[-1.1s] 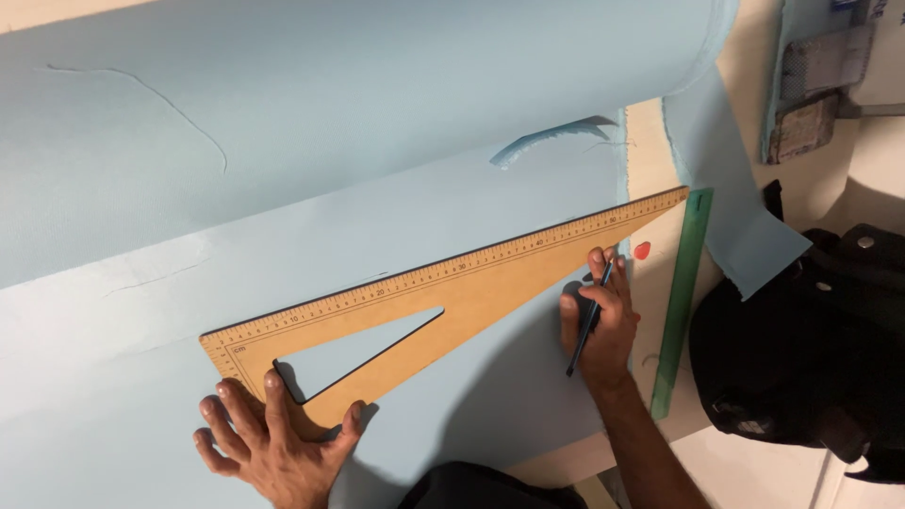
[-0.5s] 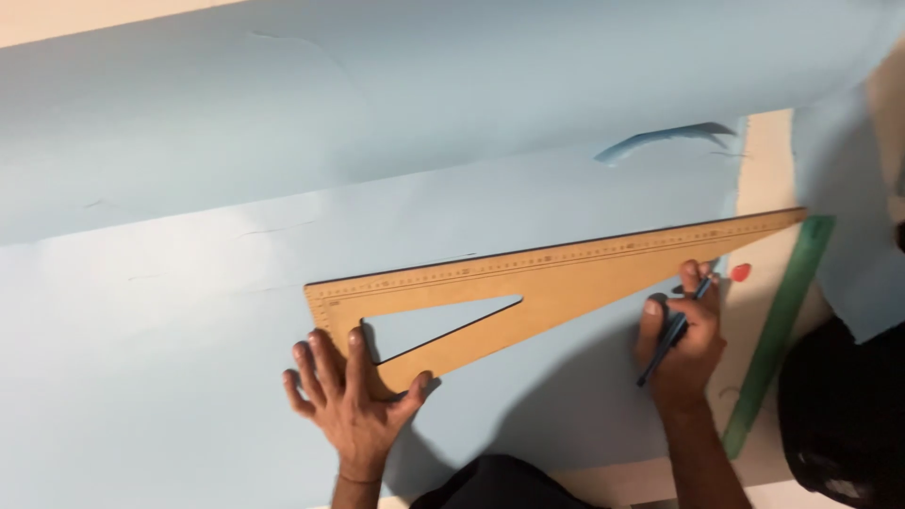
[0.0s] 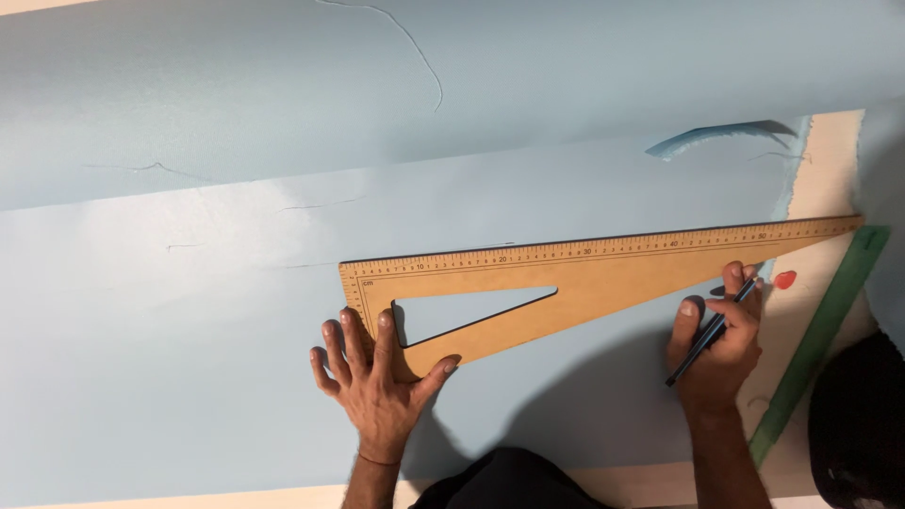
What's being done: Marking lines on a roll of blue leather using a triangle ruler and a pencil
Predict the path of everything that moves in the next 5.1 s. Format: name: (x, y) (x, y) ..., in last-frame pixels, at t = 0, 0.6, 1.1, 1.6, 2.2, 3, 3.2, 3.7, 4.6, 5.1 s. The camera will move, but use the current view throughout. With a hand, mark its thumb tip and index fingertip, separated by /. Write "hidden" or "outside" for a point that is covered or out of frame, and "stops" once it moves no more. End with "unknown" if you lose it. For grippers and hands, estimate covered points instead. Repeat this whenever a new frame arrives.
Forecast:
wooden triangle ruler: (564, 277) (564, 276) (575, 274) (574, 272) (573, 270) (578, 271) (581, 269) (557, 261) (529, 266) (576, 267)
blue pencil: (711, 332) (710, 329) (723, 331) (724, 327) (836, 310) (841, 241) (731, 276) (560, 297) (567, 285) (635, 289)
left hand: (457, 362)/(384, 316) (457, 362)/(383, 314) (467, 358)/(389, 312) (467, 358)/(389, 310) (469, 358)/(391, 310) (471, 358)/(391, 308) stops
right hand: (692, 308)/(715, 304) (690, 308)/(712, 301) (703, 306)/(722, 304) (707, 303)/(722, 302) (837, 270)/(871, 257) (796, 232)/(772, 223) (704, 254)/(683, 237) (542, 262)/(531, 250) (536, 258)/(534, 254) (606, 254)/(600, 252)

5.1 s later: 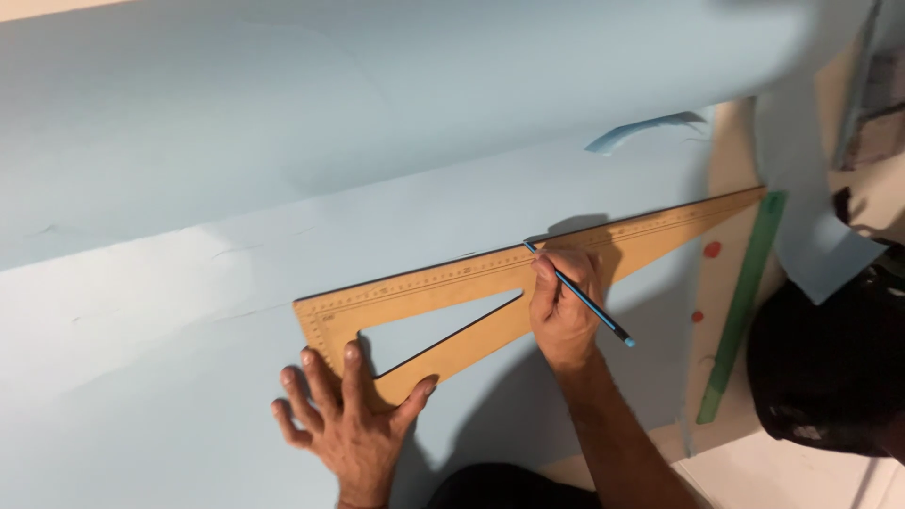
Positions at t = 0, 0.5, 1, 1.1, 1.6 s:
wooden triangle ruler: (522, 279) (527, 278) (523, 278) (522, 279) (458, 348)
blue pencil: (580, 294) (681, 266) (766, 232) (768, 234) (612, 332)
left hand: (437, 379)/(345, 348) (436, 378)/(346, 347) (436, 378)/(344, 344) (436, 380)/(344, 347) (387, 469)/(296, 446)
right hand: (549, 265)/(543, 263) (647, 240)/(637, 236) (735, 207)/(718, 212) (744, 212)/(710, 222) (613, 324)/(605, 299)

